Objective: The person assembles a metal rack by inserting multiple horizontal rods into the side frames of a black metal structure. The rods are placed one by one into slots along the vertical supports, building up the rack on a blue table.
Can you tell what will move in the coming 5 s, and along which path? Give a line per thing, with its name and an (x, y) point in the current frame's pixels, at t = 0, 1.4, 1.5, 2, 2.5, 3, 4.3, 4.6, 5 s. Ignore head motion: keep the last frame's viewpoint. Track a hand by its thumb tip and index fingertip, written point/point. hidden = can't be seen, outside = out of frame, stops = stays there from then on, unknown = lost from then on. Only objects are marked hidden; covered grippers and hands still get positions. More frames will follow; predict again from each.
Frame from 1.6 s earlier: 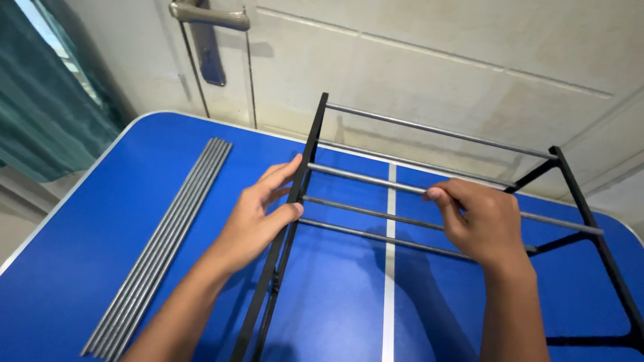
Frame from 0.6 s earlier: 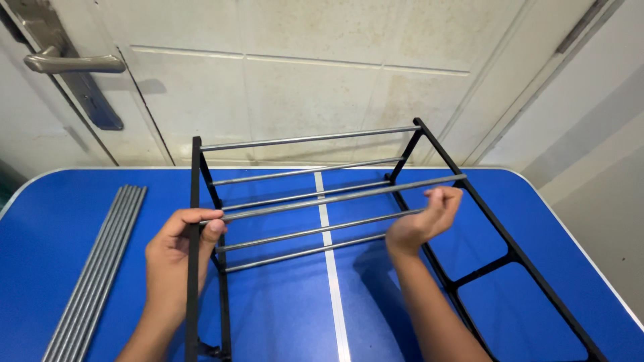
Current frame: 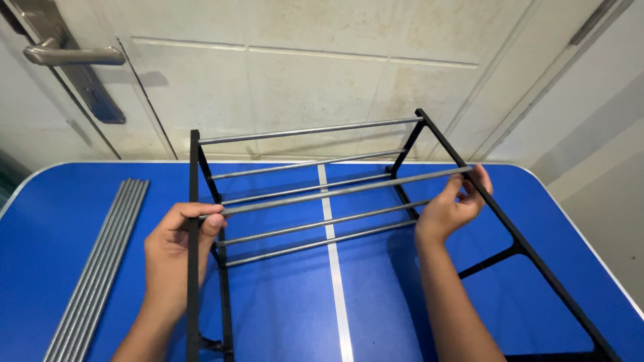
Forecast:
silver metal rod: (340, 192) (335, 194) (336, 194) (333, 195) (325, 193) (322, 194) (321, 189) stops
left hand: (221, 217)/(219, 210) (219, 219)/(218, 213) (220, 219)/(218, 213) (221, 219)/(219, 213) (209, 211)/(175, 180) (201, 213)/(168, 182) (231, 234)/(206, 209) (238, 238)/(201, 207) (226, 235)/(193, 206)
right hand: (458, 175)/(475, 169) (455, 167)/(466, 161) (455, 167)/(466, 161) (454, 170)/(463, 163) (447, 170)/(456, 159) (447, 180)/(453, 162) (430, 198)/(425, 185) (433, 195)/(418, 193) (428, 195)/(425, 181)

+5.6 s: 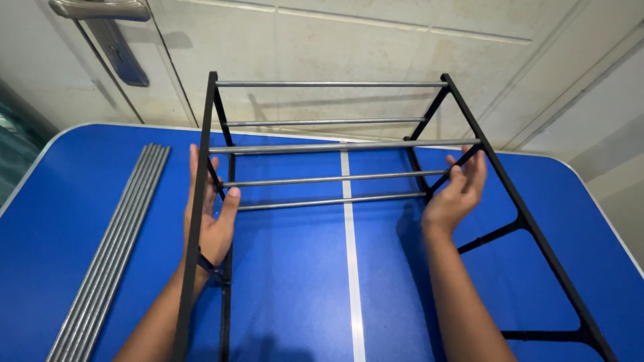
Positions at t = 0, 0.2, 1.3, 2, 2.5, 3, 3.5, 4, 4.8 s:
black metal rack with silver rods: (357, 201) (357, 200) (364, 198) (384, 200) (377, 207) stops
silver metal rod: hidden hidden hidden hidden hidden (124, 250) (139, 261) (192, 255) (287, 235)
left hand: (236, 191)/(193, 152) (233, 189)/(196, 147) (226, 187)/(228, 168) (252, 171)/(264, 156) (203, 214)/(196, 195) (132, 267)/(119, 259) (140, 268)/(133, 258) (176, 291)/(179, 263) (225, 266)/(208, 245)
right hand: (460, 170)/(475, 147) (469, 171)/(489, 139) (475, 162)/(481, 156) (445, 175)/(470, 159) (373, 180)/(383, 167) (255, 282)/(245, 271) (245, 299)/(233, 291) (269, 267)/(251, 249) (307, 225)/(311, 216)

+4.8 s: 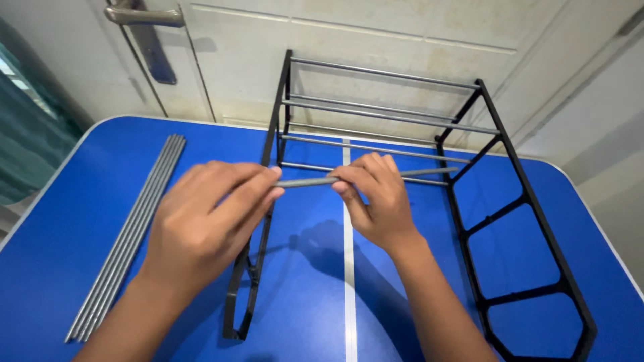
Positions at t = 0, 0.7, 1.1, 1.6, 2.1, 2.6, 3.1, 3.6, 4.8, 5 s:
black metal rack with silver rods: (384, 191) (385, 187) (386, 184) (387, 186) (386, 184) (384, 185) (378, 189) (377, 185) (374, 178) (373, 178)
silver metal rod: (322, 181) (389, 189) (372, 205) (373, 206) (369, 211) (370, 213) (368, 215) (363, 214) (368, 218) (367, 218)
left hand: (279, 192)/(272, 168) (271, 209)/(268, 192) (271, 210)/(272, 202) (272, 210)/(273, 201) (274, 210)/(274, 201) (274, 209)/(272, 205) (280, 214)/(276, 198) (276, 214)/(274, 204) (285, 215)/(282, 208) (285, 215)/(282, 209)
right hand: (333, 183)/(336, 176) (356, 192)/(358, 189) (341, 209)/(339, 205) (340, 210)/(340, 206) (338, 215)/(338, 210) (334, 216)/(335, 213) (368, 199)/(371, 176) (623, 215)/(604, 220) (468, 226)/(467, 221) (469, 226)/(466, 221)

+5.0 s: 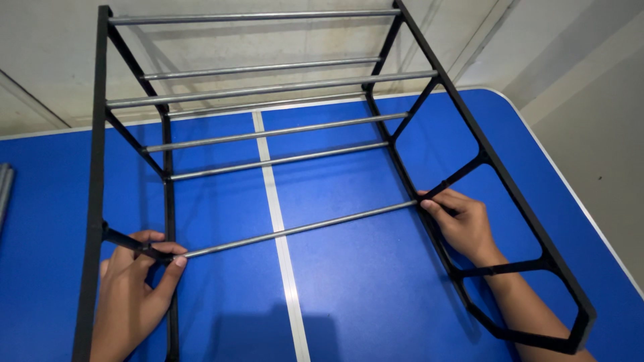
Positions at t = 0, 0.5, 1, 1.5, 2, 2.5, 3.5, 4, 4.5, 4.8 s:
black metal rack with silver rods: (297, 171) (299, 172) (302, 172) (301, 172) (303, 172) (302, 174) (301, 180) stops
left hand: (183, 260)/(179, 251) (182, 260)/(178, 250) (184, 258)/(180, 252) (183, 257)/(177, 250) (184, 257)/(179, 251) (173, 251)/(151, 260) (177, 253)/(158, 267) (172, 259)/(158, 264) (165, 264)/(150, 256) (166, 258)/(155, 271)

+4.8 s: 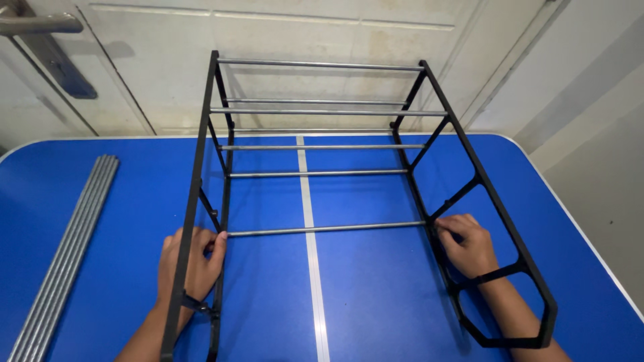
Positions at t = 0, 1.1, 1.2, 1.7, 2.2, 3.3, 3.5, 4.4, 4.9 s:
black metal rack with silver rods: (337, 191) (339, 192) (337, 201) (340, 201) (336, 202) (318, 222) stops
silver metal rod: (326, 228) (330, 230) (326, 239) (320, 240) stops
silver metal rod: hidden hidden hidden hidden hidden hidden (57, 288) (53, 315) (169, 287)
left hand: (224, 234)/(214, 244) (224, 237)/(209, 249) (219, 245)/(208, 252) (170, 130)/(189, 120) (189, 136)/(224, 151) (125, 235)/(116, 220) (101, 276)/(70, 259) (55, 316)/(41, 293) outside/(72, 324)
right hand: (443, 228)/(437, 219) (442, 230)/(436, 224) (449, 225)/(439, 219) (542, 129)/(492, 129) (500, 122)/(456, 124) (451, 134)/(437, 105) (334, 244)/(307, 220) (119, 359)/(90, 346) (202, 273)/(175, 270)

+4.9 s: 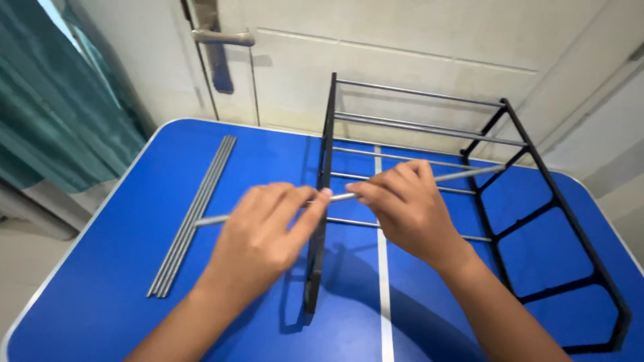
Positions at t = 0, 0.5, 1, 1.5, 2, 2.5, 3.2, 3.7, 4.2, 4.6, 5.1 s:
black metal rack with silver rods: (423, 196) (423, 196) (425, 194) (423, 196) (424, 196) (425, 197) (408, 203) (406, 203) (400, 206) stops
silver metal rod: (350, 195) (417, 195) (428, 201) (418, 205) (418, 202) (417, 210) (411, 205) (409, 211) (405, 213) (407, 213) (411, 214)
left hand: (303, 224)/(319, 191) (327, 180)/(328, 165) (322, 196)/(320, 179) (328, 202)/(329, 192) (329, 202)/(330, 196) (328, 202)/(330, 195) (327, 201)/(327, 200) stops
right hand: (362, 196)/(354, 187) (407, 197)/(409, 191) (411, 200)/(417, 204) (400, 204)/(408, 209) (396, 202)/(404, 203) (394, 209)/(397, 210) (393, 206)/(393, 195) (598, 218)/(586, 209) (507, 237)/(511, 225) (511, 231)/(508, 225) (512, 229)/(508, 224)

